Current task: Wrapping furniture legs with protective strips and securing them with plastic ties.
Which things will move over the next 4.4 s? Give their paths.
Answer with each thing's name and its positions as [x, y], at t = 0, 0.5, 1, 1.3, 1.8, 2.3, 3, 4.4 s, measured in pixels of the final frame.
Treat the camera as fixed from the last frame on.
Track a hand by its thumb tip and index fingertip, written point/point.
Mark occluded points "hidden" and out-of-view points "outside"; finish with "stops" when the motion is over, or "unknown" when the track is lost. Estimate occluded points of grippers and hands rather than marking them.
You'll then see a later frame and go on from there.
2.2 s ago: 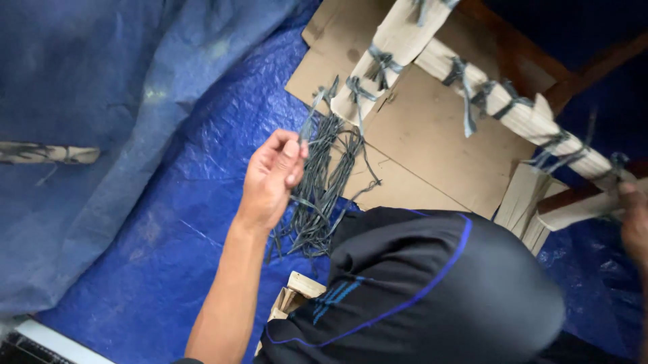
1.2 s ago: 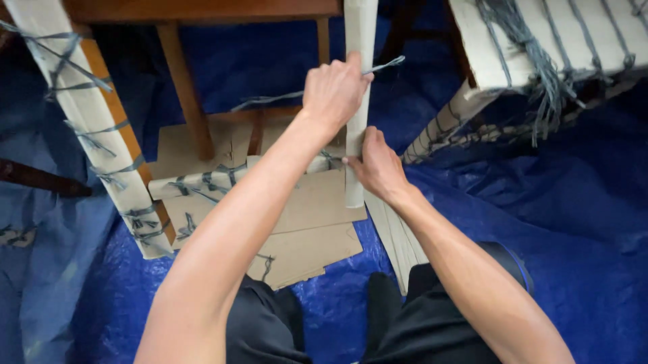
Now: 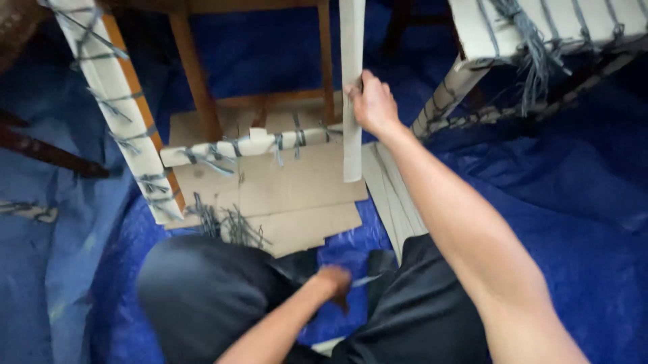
grey plastic tie: [354, 282] [359, 265] [365, 243] [370, 228] [360, 31] [365, 22] [342, 6] [346, 49]
long folded cardboard strip: [351, 76] [355, 46] [338, 46] [341, 60] [339, 53] [338, 42] [327, 56] [327, 56]
left hand: [345, 307]/[342, 290] [347, 353]/[344, 341] unknown
right hand: [348, 87]/[359, 81] [355, 92]/[363, 85] [342, 91]/[353, 88] [340, 98]/[355, 82] [352, 87]/[363, 83] [366, 21]/[365, 27] outside/[367, 2] [364, 21]/[359, 25]

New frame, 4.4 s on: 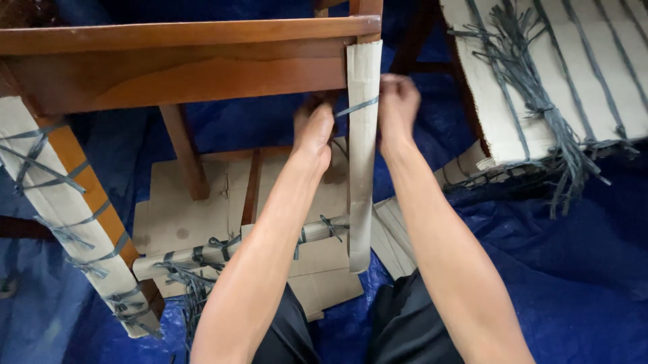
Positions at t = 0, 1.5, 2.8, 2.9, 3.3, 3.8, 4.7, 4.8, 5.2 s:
grey plastic tie: [355, 107] [332, 78] [351, 86] [349, 86] [351, 87] [357, 82] [354, 76] stops
left hand: [332, 101]/[334, 89] [332, 89]/[325, 91] [335, 89]/[335, 83] [324, 82]/[330, 75] [348, 91]/[351, 75] [347, 66]/[346, 93] [336, 74]/[339, 76] [332, 73]/[335, 76] [323, 73]/[325, 76]
right hand: [374, 81]/[368, 82] [342, 80]/[347, 75] [356, 69]/[353, 75] [357, 69]/[354, 77] [358, 81]/[357, 82] [360, 85]/[359, 75] [362, 78]/[369, 77] [370, 78]/[377, 77] [375, 81]/[381, 83]

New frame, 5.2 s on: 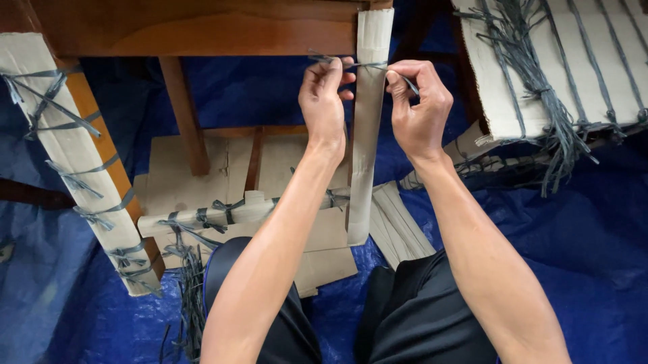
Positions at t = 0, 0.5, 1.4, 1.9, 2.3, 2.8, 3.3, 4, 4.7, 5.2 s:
grey plastic tie: [371, 65] [369, 65] [369, 70] [373, 62] [367, 62] [383, 90] [369, 69] [368, 76] [377, 71] [374, 62]
left hand: [335, 61]/[337, 64] [355, 64]/[354, 65] [346, 71]/[339, 70] [337, 67]/[336, 61] [366, 72]/[361, 66] [382, 68]/[382, 59] [359, 77]/[357, 63] [360, 73]/[354, 71] [361, 58]/[365, 76] [347, 57]/[351, 61]
right hand: [388, 69]/[393, 71] [383, 71]/[376, 53] [384, 63]/[392, 57] [409, 50]/[404, 57] [382, 58]/[384, 61] [371, 81]/[369, 77] [369, 61]/[369, 63] [377, 76]/[370, 66] [371, 70]/[374, 62] [388, 63]/[395, 65]

